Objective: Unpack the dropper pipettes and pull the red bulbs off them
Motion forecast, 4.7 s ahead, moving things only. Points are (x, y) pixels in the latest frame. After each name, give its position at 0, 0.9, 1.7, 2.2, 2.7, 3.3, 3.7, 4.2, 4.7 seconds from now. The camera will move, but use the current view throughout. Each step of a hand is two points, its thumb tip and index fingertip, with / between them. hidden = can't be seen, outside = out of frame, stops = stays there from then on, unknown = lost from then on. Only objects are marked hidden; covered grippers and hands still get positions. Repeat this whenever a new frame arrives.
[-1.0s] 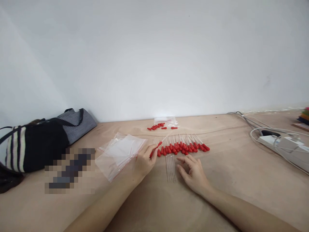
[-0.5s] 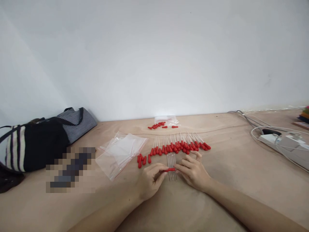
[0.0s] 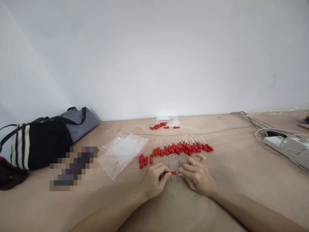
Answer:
red rubber bulb: (172, 173) (141, 157) hidden hidden hidden hidden hidden hidden hidden
clear glass pipette tube: (182, 173) (178, 166) hidden hidden hidden hidden hidden hidden hidden
red rubber bulb: (153, 153) (153, 153) (155, 153) (156, 164) (162, 169) (165, 170) (167, 173) (167, 174) (158, 170)
clear glass pipette tube: hidden hidden hidden (158, 151) (163, 151) (175, 168) (177, 174) (176, 174) (184, 161)
left hand: (167, 171)/(167, 175) (145, 156)/(144, 154) (154, 149)/(152, 156) (155, 161)/(153, 170) (161, 165)/(160, 174) (163, 171)/(163, 176) (165, 173)/(165, 177) (164, 172)/(163, 178) (156, 169)/(157, 172)
right hand: (184, 170)/(181, 172) (184, 165)/(179, 164) (181, 169)/(177, 166) (182, 169)/(178, 166) (182, 169)/(178, 165) (179, 169)/(178, 164) (180, 173)/(177, 173) (179, 175)/(178, 177) (189, 163)/(183, 161)

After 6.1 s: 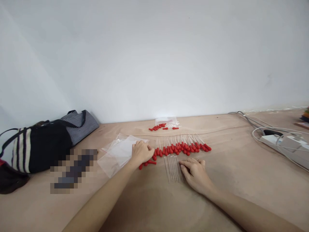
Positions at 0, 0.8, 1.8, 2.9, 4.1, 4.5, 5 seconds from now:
red rubber bulb: (157, 152) (157, 152) (167, 175) (157, 170) hidden hidden hidden
clear glass pipette tube: (157, 142) (157, 143) (177, 174) (184, 167) (181, 170) hidden hidden
red rubber bulb: hidden hidden hidden hidden (157, 151) (159, 155) (162, 163)
clear glass pipette tube: hidden hidden hidden hidden (159, 142) (158, 137) (173, 173)
left hand: (151, 149)/(150, 152) (158, 150)/(155, 152) (167, 177)/(170, 177) (155, 169)/(158, 171) (158, 145)/(155, 146) (157, 141)/(155, 145) (168, 176)/(168, 180)
right hand: (184, 165)/(179, 168) (182, 165)/(178, 166) (178, 174)/(175, 172) (187, 166)/(182, 167) (184, 165)/(179, 166) (185, 165)/(180, 164) (177, 176)/(172, 169)

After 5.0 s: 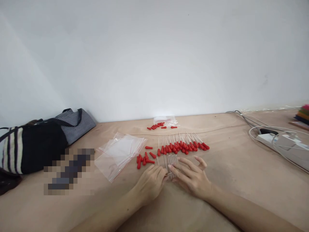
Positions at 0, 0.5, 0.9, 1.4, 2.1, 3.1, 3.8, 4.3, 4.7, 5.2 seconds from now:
red rubber bulb: (160, 162) (164, 173) (166, 176) (166, 177) (150, 171) (150, 165) hidden hidden hidden hidden
clear glass pipette tube: (171, 173) (175, 172) (174, 176) (174, 177) (180, 162) hidden hidden hidden hidden hidden
red rubber bulb: (159, 153) (159, 153) (159, 153) (159, 153) (159, 153) (159, 153) (159, 152) (155, 147) (164, 172) (166, 176)
clear glass pipette tube: hidden hidden hidden hidden (158, 143) (158, 143) (159, 142) (156, 138) (172, 171) (174, 176)
left hand: (166, 176)/(166, 180) (159, 176)/(158, 173) (164, 177)/(165, 178) (163, 178)/(164, 179) (149, 172)/(151, 167) (154, 177)/(159, 173) (158, 150)/(155, 154) (154, 148)/(153, 152) (159, 174)/(161, 178) (165, 175)/(165, 177)
right hand: (175, 176)/(170, 169) (177, 171)/(175, 171) (177, 175)/(175, 175) (177, 176)/(176, 178) (184, 165)/(177, 162) (161, 172)/(158, 167) (185, 162)/(181, 163) (184, 163)/(179, 163) (178, 172)/(172, 168) (176, 174)/(175, 175)

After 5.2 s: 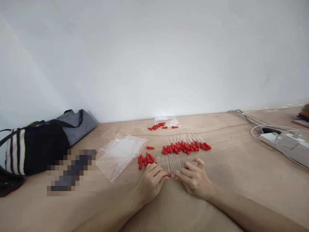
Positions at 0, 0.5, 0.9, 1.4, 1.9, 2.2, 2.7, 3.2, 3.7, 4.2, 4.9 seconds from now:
red rubber bulb: (168, 176) (150, 157) (152, 149) (152, 151) (152, 151) hidden hidden hidden hidden hidden hidden
clear glass pipette tube: (176, 176) (181, 163) (177, 168) hidden hidden hidden hidden hidden hidden hidden hidden
red rubber bulb: hidden (163, 151) (163, 151) (163, 151) (163, 151) (163, 149) (155, 146) (164, 179) (166, 173) (168, 173) (159, 164)
clear glass pipette tube: hidden hidden hidden hidden (164, 141) (164, 140) (157, 134) (178, 185) (176, 172) (176, 173) (184, 162)
left hand: (167, 175)/(167, 177) (149, 157)/(153, 155) (148, 154)/(152, 151) (154, 178)/(157, 180) (152, 167)/(156, 165) (162, 151)/(160, 152) (153, 149)/(153, 152) (158, 180)/(160, 182) (160, 176)/(163, 177) (166, 173)/(167, 175) (155, 165)/(159, 164)
right hand: (178, 174)/(176, 175) (185, 166)/(177, 161) (179, 168)/(175, 170) (165, 172)/(163, 170) (169, 172)/(166, 167) (191, 164)/(187, 166) (191, 163)/(186, 164) (188, 176)/(180, 165) (177, 173)/(174, 170) (180, 171)/(176, 173) (188, 161)/(182, 161)

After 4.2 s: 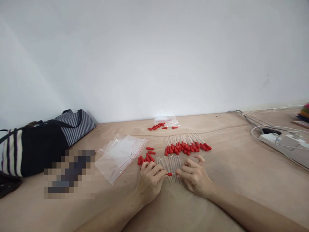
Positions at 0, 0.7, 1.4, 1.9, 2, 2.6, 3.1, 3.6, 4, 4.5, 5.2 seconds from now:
red rubber bulb: (168, 174) (160, 165) (150, 162) hidden hidden hidden hidden hidden hidden hidden hidden
clear glass pipette tube: (177, 174) (184, 163) (184, 170) hidden hidden hidden hidden hidden hidden hidden hidden
red rubber bulb: hidden (166, 153) (166, 153) (166, 153) (166, 152) (162, 144) (167, 171) (172, 175) (172, 178) (154, 163) (144, 155)
clear glass pipette tube: hidden hidden (165, 142) (165, 142) (165, 142) (167, 137) (179, 169) (180, 175) (180, 178) (186, 159) (183, 169)
left hand: (166, 174)/(167, 176) (155, 166)/(159, 165) (152, 163)/(152, 162) (161, 159)/(162, 160) (166, 155)/(165, 154) (162, 147)/(164, 144) (163, 174)/(167, 170) (171, 176)/(171, 176) (170, 178)/(170, 181) (151, 163)/(155, 160) (143, 151)/(143, 152)
right hand: (181, 173)/(177, 174) (188, 162)/(182, 162) (190, 165)/(182, 161) (185, 170)/(179, 165) (184, 170)/(179, 166) (186, 166)/(181, 163) (179, 175)/(175, 168) (180, 174)/(177, 176) (179, 176)/(178, 179) (193, 164)/(183, 157) (189, 169)/(180, 162)

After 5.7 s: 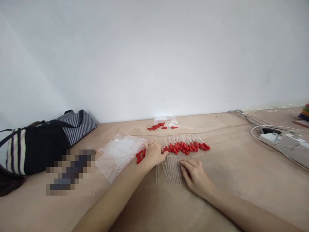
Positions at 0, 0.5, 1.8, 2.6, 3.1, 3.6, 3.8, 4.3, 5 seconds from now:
red rubber bulb: (165, 151) (155, 163) (167, 180) (149, 147) hidden hidden hidden hidden hidden
clear glass pipette tube: (164, 142) (168, 152) (175, 180) (187, 167) hidden hidden hidden hidden hidden
red rubber bulb: hidden hidden (167, 150) (167, 150) (169, 149) (164, 139) (157, 153) (166, 178) (149, 168)
clear glass pipette tube: hidden hidden (166, 141) (166, 141) (167, 140) (170, 137) (166, 150) (175, 177) (187, 167)
left hand: (167, 153)/(163, 156) (155, 161)/(157, 164) (162, 179)/(164, 183) (153, 148)/(153, 147) (173, 143)/(168, 147) (167, 140)/(165, 145) (157, 154)/(157, 156) (166, 179)/(167, 179) (148, 171)/(150, 172)
right hand: (185, 168)/(178, 165) (186, 164)/(181, 158) (181, 176)/(180, 178) (191, 166)/(182, 159) (187, 166)/(180, 161) (189, 163)/(184, 159) (189, 165)/(188, 154) (180, 176)/(174, 175) (193, 169)/(188, 170)

